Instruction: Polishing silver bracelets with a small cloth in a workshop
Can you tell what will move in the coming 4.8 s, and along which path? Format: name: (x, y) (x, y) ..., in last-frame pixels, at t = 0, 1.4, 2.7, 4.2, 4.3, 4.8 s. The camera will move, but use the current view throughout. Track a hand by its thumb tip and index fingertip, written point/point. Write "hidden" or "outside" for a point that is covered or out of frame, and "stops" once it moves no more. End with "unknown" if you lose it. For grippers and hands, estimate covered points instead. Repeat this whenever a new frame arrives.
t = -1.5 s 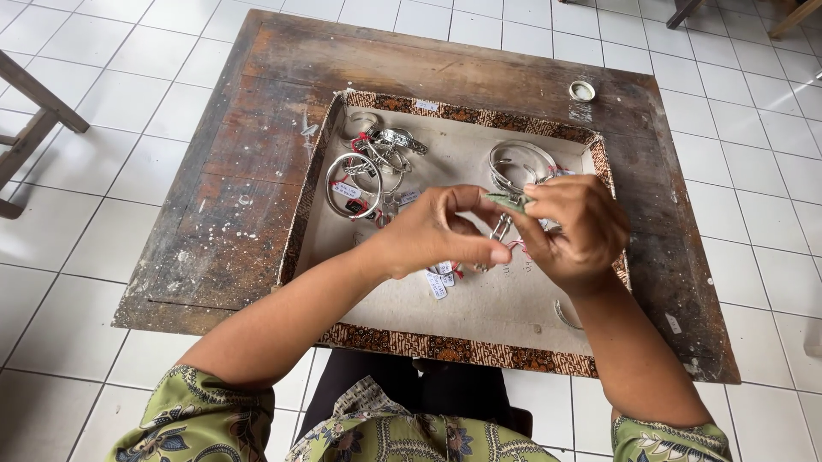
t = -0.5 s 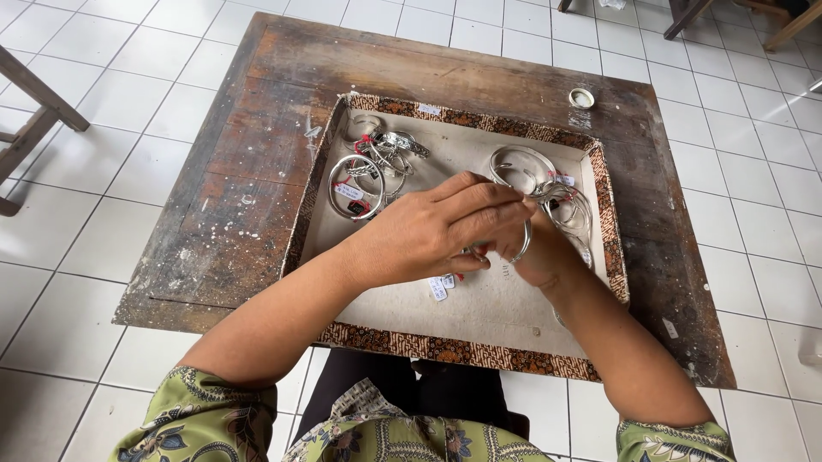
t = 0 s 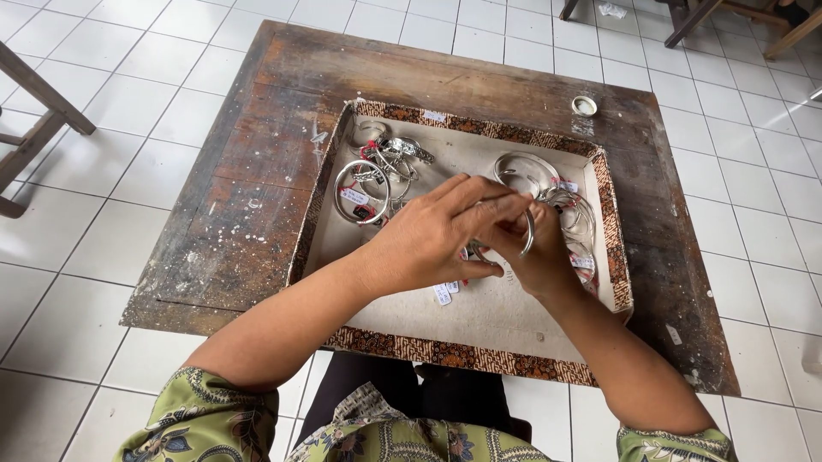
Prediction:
silver double-band cuff bracelet: (511, 234) (476, 176) (490, 192) (502, 166) (506, 188) (506, 192)
small green polishing cloth: hidden (519, 194) (495, 224) (505, 191) (520, 182) (527, 180)
left hand: (501, 273)/(523, 200) (460, 176)/(488, 143) (494, 199)/(492, 174) (493, 211)/(486, 216) (506, 225)/(505, 227) (505, 225)/(507, 222)
right hand: (475, 226)/(482, 233) (522, 208)/(541, 199) (502, 220)/(495, 212) (513, 198)/(513, 194) (534, 187)/(534, 182) (543, 186)/(542, 184)

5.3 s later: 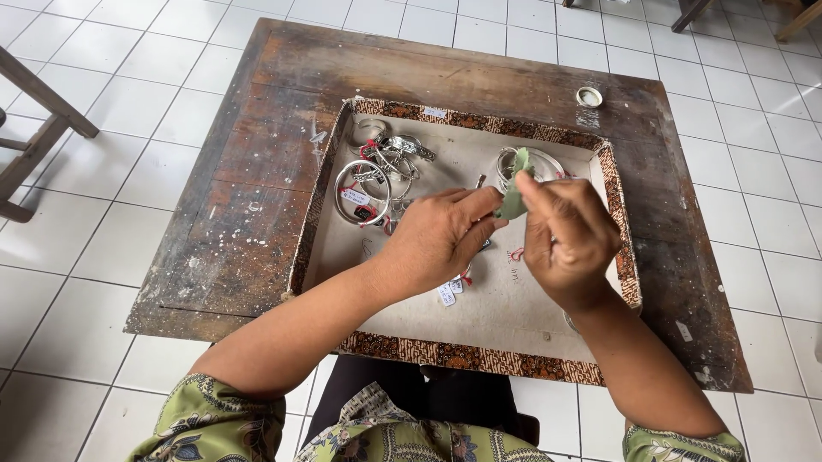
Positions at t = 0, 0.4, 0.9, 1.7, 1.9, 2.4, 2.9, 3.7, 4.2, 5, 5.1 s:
silver double-band cuff bracelet: (501, 186) (498, 188) (513, 186) (524, 212) (520, 216) (521, 212) (520, 213) (496, 178) (498, 183) (515, 190) (514, 196)
small green polishing cloth: (515, 187) (516, 196) (529, 182) (525, 192) (522, 199) (519, 196) (517, 196) (515, 195) (524, 207) (540, 188) (536, 194)
left hand: (498, 222)/(497, 214) (494, 221)/(498, 218) (496, 220)/(496, 218) (512, 236)/(518, 241) (515, 240)/(522, 253) (507, 234)/(507, 244) (508, 236)/(504, 247) (493, 212)/(491, 211) (489, 218)/(490, 216) (500, 220)/(495, 212) (500, 224)/(491, 225)
right hand: (534, 195)/(518, 181) (540, 181)/(518, 168) (550, 167)/(533, 156) (541, 179)/(523, 165) (545, 191)/(531, 179) (535, 188)/(523, 177) (535, 187)/(520, 172) (522, 202)/(512, 193) (518, 214)/(517, 206) (559, 169)/(532, 187) (559, 175)/(533, 198)

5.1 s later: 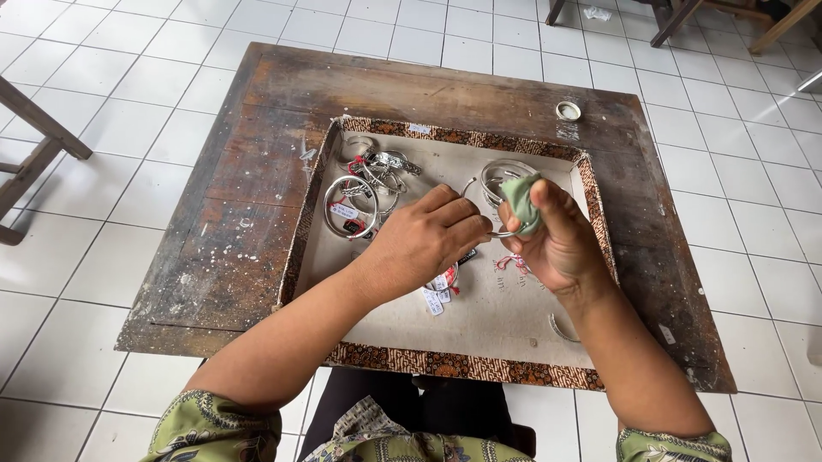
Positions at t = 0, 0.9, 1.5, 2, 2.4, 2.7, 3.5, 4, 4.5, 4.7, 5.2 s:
silver double-band cuff bracelet: (498, 205) (511, 234) (508, 236) (512, 239) (508, 211) (487, 184) (472, 179) (473, 198) (466, 217) (471, 222) (496, 217)
small green polishing cloth: (520, 203) (501, 200) (500, 202) (503, 210) (501, 197) (506, 193) (462, 190) (472, 193) (473, 196) (478, 203) (505, 191)
left hand: (486, 232)/(478, 233) (510, 264)/(507, 259) (506, 271)/(507, 261) (516, 276)/(509, 269) (502, 240)/(505, 227) (479, 208)/(486, 200) (472, 207)/(474, 180) (477, 211)/(482, 205) (473, 209)/(476, 216) (479, 221)/(480, 227) (493, 237)/(502, 236)
right hand: (541, 185)/(518, 207) (505, 197)/(499, 188) (493, 201)/(486, 202) (505, 205)/(501, 196) (511, 190)/(509, 190) (510, 182)/(502, 182) (467, 211)/(456, 200) (490, 198)/(473, 179) (495, 212)/(472, 182) (496, 207)/(476, 193) (511, 192)/(504, 171)

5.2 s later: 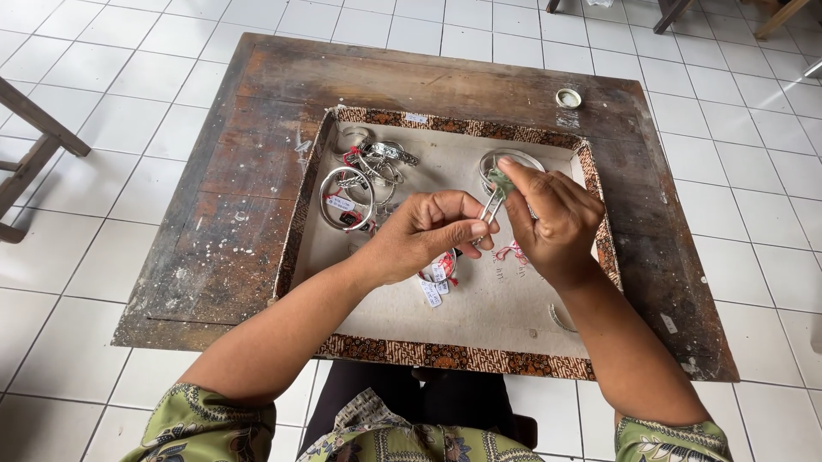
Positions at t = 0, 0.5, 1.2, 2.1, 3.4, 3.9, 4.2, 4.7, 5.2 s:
silver double-band cuff bracelet: (491, 208) (494, 220) (485, 196) (459, 164) (451, 181) (447, 181) (448, 185) (437, 183) (450, 189)
small green polishing cloth: (500, 181) (497, 193) (504, 185) (474, 204) (469, 214) (467, 216) (465, 220) (489, 184) (475, 199)
left hand: (487, 229)/(496, 227) (495, 247)/(497, 249) (460, 202)/(474, 211) (460, 158)/(461, 141) (455, 169)/(462, 172) (444, 164)/(453, 170) (454, 175)/(455, 181) (422, 153)/(448, 166) (454, 177)/(456, 172)
right hand: (506, 182)/(498, 161) (508, 192)/(493, 170) (506, 189)/(501, 168) (477, 189)/(471, 210) (472, 198)/(469, 218) (464, 202)/(463, 215) (472, 196)/(477, 227) (493, 180)/(477, 184) (478, 196)/(474, 209)

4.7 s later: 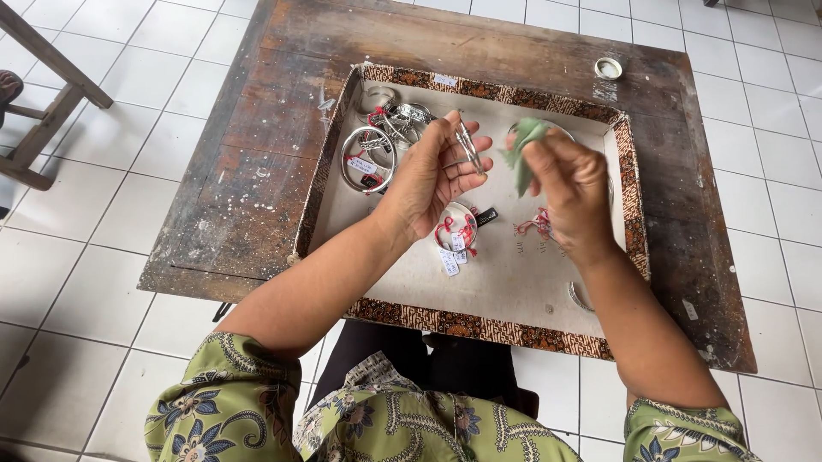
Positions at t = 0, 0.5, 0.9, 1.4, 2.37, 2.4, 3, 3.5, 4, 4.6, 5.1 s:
silver double-band cuff bracelet: (467, 146) (480, 154) (471, 153) (473, 157) (478, 158) (476, 158) (479, 145) (512, 156) (500, 127) (514, 140) (516, 142)
small green polishing cloth: (524, 149) (506, 166) (490, 182) (498, 174) (493, 179) (492, 179) (488, 188) (535, 143) (508, 166) (525, 170) (528, 180)
left hand: (456, 113)/(479, 129) (487, 140)/(488, 137) (464, 120)/(479, 130) (470, 126)/(484, 140) (472, 132)/(490, 148) (469, 127)/(491, 146) (473, 124)/(474, 114) (502, 173)/(506, 167) (502, 165)/(498, 136) (499, 182)/(520, 142) (503, 181)/(533, 148)
right hand: (529, 146)/(511, 149) (509, 163)/(504, 176) (480, 175)/(493, 174) (483, 172)/(493, 177) (485, 179)/(489, 180) (482, 184)/(487, 177) (486, 180)/(490, 191) (534, 140)/(538, 121) (519, 153)/(500, 159) (527, 166)/(524, 161) (536, 177)/(526, 165)

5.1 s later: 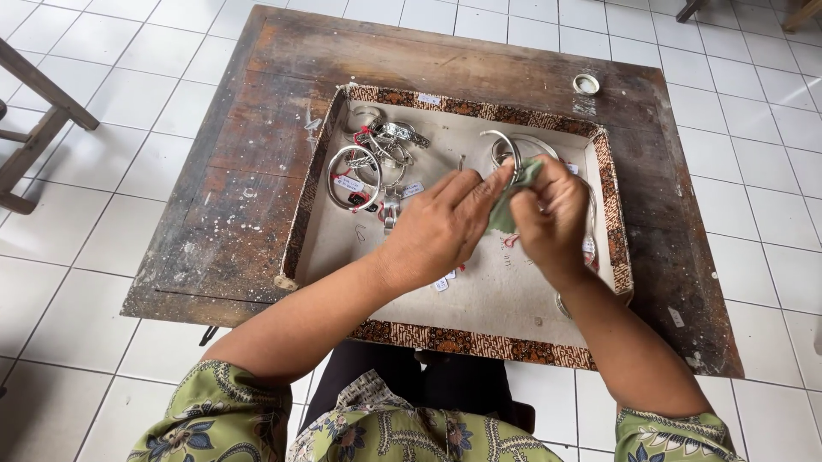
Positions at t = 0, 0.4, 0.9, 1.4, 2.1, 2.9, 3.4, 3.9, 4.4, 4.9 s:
silver double-band cuff bracelet: (497, 159) (496, 157) (494, 154) (485, 149) (493, 150) (481, 140) (488, 149) stops
small green polishing cloth: (511, 195) (499, 194) (499, 183) (486, 181) (500, 185) (492, 176) (507, 174) (506, 189) (521, 181) (502, 178)
left hand: (486, 198)/(513, 166) (483, 202)/(497, 155) (478, 199)/(492, 148) (476, 188)/(476, 134) (475, 194)/(500, 148) (477, 175)/(477, 179) (480, 184)/(486, 184) (486, 193)/(486, 192) (485, 187)/(478, 192) (488, 189)/(490, 186)
right hand: (518, 192)/(509, 180) (499, 193)/(493, 196) (506, 167)/(495, 173) (493, 181)/(483, 194) (511, 171)/(503, 166) (503, 167)/(489, 164) (521, 169)/(509, 161) (522, 169)/(506, 177) (535, 154)/(519, 160) (519, 166)/(499, 163)

